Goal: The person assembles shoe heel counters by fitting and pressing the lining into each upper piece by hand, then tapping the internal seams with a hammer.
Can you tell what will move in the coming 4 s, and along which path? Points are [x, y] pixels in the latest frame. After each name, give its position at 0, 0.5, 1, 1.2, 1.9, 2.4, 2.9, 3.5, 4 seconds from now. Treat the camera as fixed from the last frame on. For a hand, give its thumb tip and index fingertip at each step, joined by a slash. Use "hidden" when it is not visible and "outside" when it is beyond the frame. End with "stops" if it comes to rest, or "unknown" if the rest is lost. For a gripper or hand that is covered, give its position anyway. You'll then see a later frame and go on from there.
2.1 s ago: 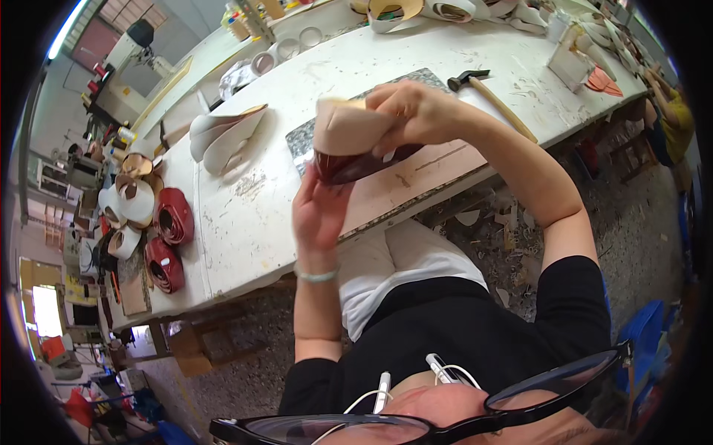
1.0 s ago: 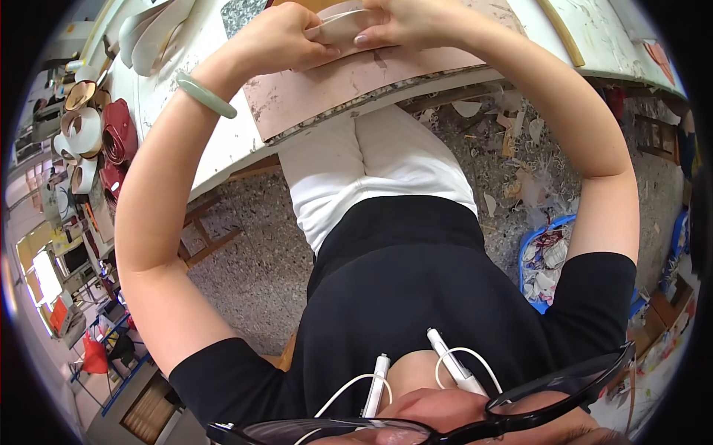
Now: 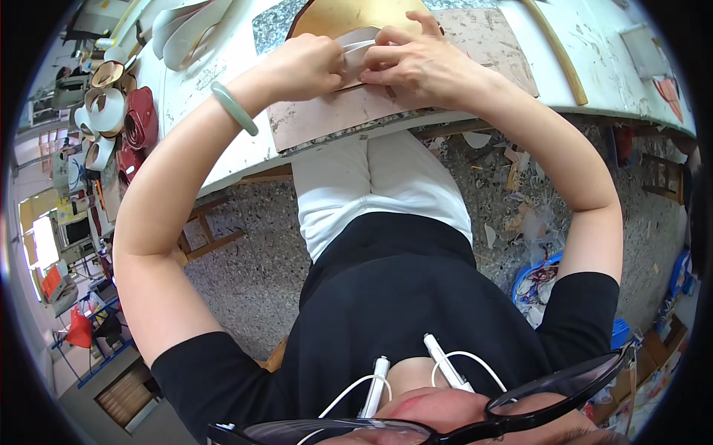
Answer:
red patent shoe upper with beige lining: [356, 36] [325, 31] outside [361, 3] [357, 21] [336, 26] [300, 31] [285, 43] [293, 55]
left hand: [337, 78]/[326, 76] [234, 13]/[302, 23] [332, 18]/[329, 16] [353, 63]/[354, 56] [353, 56]/[339, 53] [341, 55]/[317, 47] [322, 69]/[306, 64] [311, 71]/[305, 69] [294, 80]/[280, 83]
right hand: [393, 91]/[369, 83] [395, 26]/[394, 1] [425, 33]/[419, 37] [413, 66]/[409, 62] [405, 70]/[394, 59] [385, 72]/[358, 59] [373, 73]/[369, 74] [354, 80]/[353, 77] [342, 86]/[332, 79]

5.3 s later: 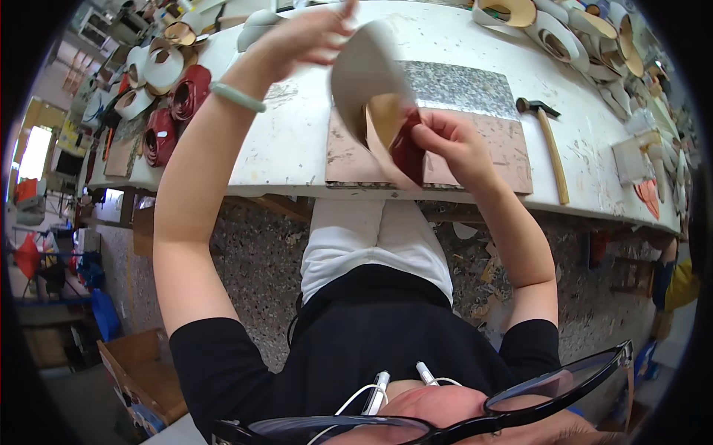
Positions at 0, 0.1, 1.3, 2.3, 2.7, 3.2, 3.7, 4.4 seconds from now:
red patent shoe upper with beige lining: [377, 106] [402, 127] [415, 147] [421, 161] [425, 164] [419, 164] stops
left hand: [352, 9]/[355, 26] [354, 3]/[353, 7] [375, 136]/[370, 131] [425, 154]/[428, 142] [429, 147]/[434, 139] [424, 148]/[410, 144] [430, 149]/[408, 139] [410, 141]/[390, 135]
right hand: [415, 132]/[402, 133] [429, 137]/[418, 147] [463, 156]/[461, 147] [448, 169]/[453, 148] [454, 168]/[463, 162] [447, 158]/[452, 147] [440, 161]/[450, 140] [449, 173]/[433, 153]

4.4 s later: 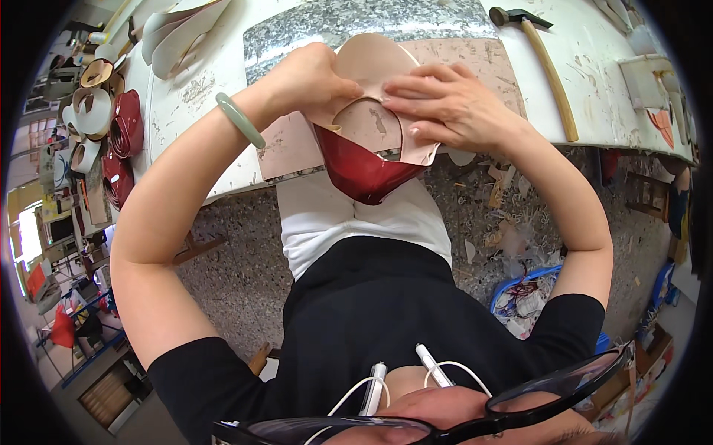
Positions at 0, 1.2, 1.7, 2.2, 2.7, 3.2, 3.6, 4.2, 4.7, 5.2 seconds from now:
red patent shoe upper with beige lining: [371, 120] [365, 106] [341, 90] [345, 97] [343, 103] [342, 102] [344, 100] [364, 60] [370, 73] [355, 76]
left hand: [357, 95]/[333, 91] [331, 82]/[309, 77] [326, 58]/[321, 49] [310, 68]/[305, 56] [299, 73]/[303, 59] [292, 73]/[296, 59] [240, 114]/[249, 64] [288, 57]/[296, 23] [294, 71]/[298, 45] [283, 72]/[291, 43]
right hand: [416, 124]/[390, 103] [387, 95]/[366, 79] [382, 92]/[376, 74] [363, 79]/[340, 64] [337, 93]/[325, 76] [332, 98]/[313, 79] [327, 82]/[294, 56] [325, 63]/[326, 59] [315, 72]/[317, 66] [298, 97]/[283, 82]

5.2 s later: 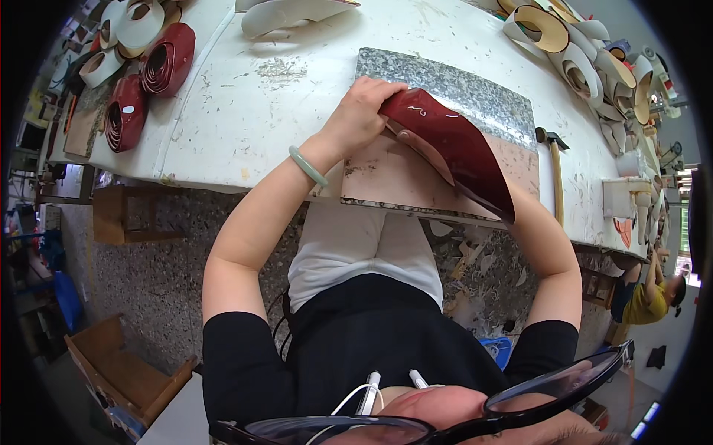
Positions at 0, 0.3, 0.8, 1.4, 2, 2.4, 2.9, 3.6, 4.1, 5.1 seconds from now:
red patent shoe upper with beige lining: [451, 145] [447, 144] [452, 144] [455, 144] [464, 140] [454, 160] [516, 121] [505, 129] [518, 143] [531, 140]
left hand: [382, 106]/[404, 87] [380, 109]/[401, 90] [382, 106]/[398, 91] [394, 100]/[399, 87] [402, 102]/[417, 84] [416, 103]/[431, 78] [482, 117]/[493, 113] [485, 142]/[490, 126] [505, 139]/[512, 122] [467, 125]/[481, 118]
right hand: [406, 139]/[393, 117] [410, 118]/[401, 108] [428, 139]/[431, 107] [419, 130]/[411, 110] [435, 78]/[418, 85] [459, 93]/[448, 71] [548, 124]/[567, 97] [526, 144]/[491, 121] [540, 145]/[507, 125] [489, 144]/[496, 132]

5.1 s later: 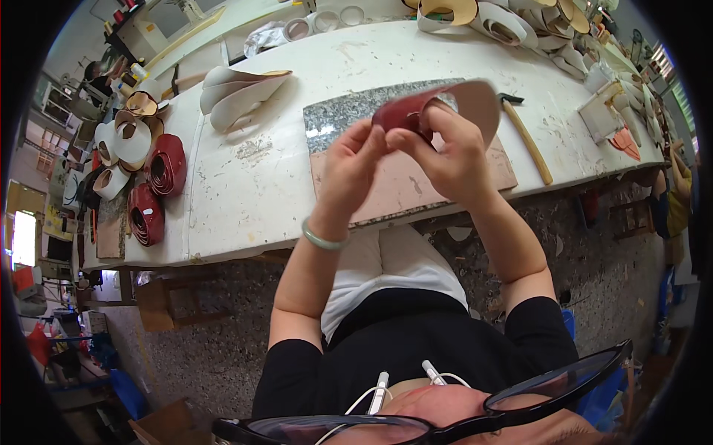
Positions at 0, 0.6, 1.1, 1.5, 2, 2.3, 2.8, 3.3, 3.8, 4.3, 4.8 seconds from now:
red patent shoe upper with beige lining: [437, 113] [432, 140] [434, 141] [428, 150] [412, 159] [405, 161] [423, 112] [362, 112] [424, 143] [432, 136] [416, 138]
wooden-handled hammer: [525, 133] [525, 133] [525, 133] [525, 133] [525, 133] [525, 133] [525, 133] [525, 133] [525, 133] [519, 121] [480, 123]
left hand: [377, 132]/[392, 120] [381, 168]/[373, 128] [384, 172]/[368, 127] [372, 162]/[366, 128] [349, 150]/[356, 133] [352, 147]/[355, 132] [365, 149]/[357, 154] [369, 173]/[380, 168] [414, 172]/[421, 172] [395, 123]/[391, 96] [394, 118]/[389, 109]
right hand: [395, 137]/[402, 124] [404, 174]/[397, 162] [397, 174]/[396, 167] [401, 162]/[394, 145] [404, 223]/[392, 168] [385, 212]/[381, 168] [383, 170]/[379, 159] [409, 175]/[411, 174] [442, 186]/[446, 185] [511, 126]/[521, 119] [470, 128]/[458, 103]

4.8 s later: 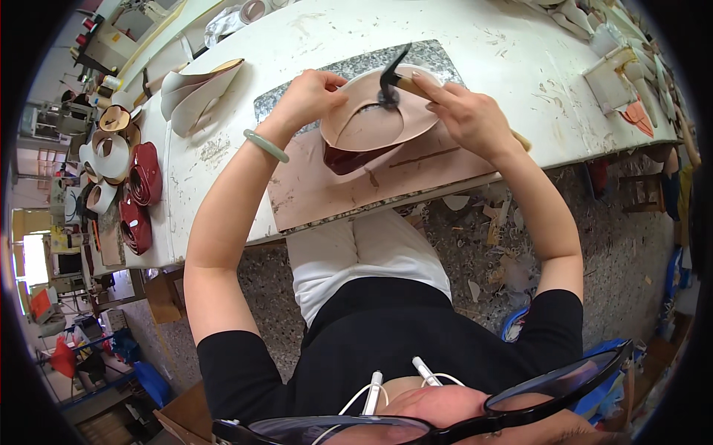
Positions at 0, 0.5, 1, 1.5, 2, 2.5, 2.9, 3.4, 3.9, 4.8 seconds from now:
red patent shoe upper with beige lining: [377, 117] [382, 117] [392, 131] [359, 122] [273, 181] [264, 188] [289, 188] [303, 188] [256, 185] [329, 133]
wooden-handled hammer: [440, 98] [453, 128] [442, 149] [398, 150] [371, 175] [340, 184] [354, 178] [337, 200] [488, 86] [495, 116]
left hand: [346, 98]/[343, 87] [360, 85]/[359, 82] [371, 98]/[372, 83] [311, 140]/[308, 127] [270, 211]/[266, 214] [281, 223]/[277, 216] [272, 223]/[269, 214] [297, 226]/[283, 213] [224, 207]/[218, 194] [308, 159]/[304, 143]
right hand: [434, 102]/[413, 74] [454, 137]/[436, 105] [442, 155]/[416, 125] [410, 159]/[372, 129] [382, 185]/[340, 162] [362, 186]/[315, 173] [368, 184]/[326, 162] [357, 203]/[314, 183] [482, 98]/[488, 73] [352, 178]/[340, 156]

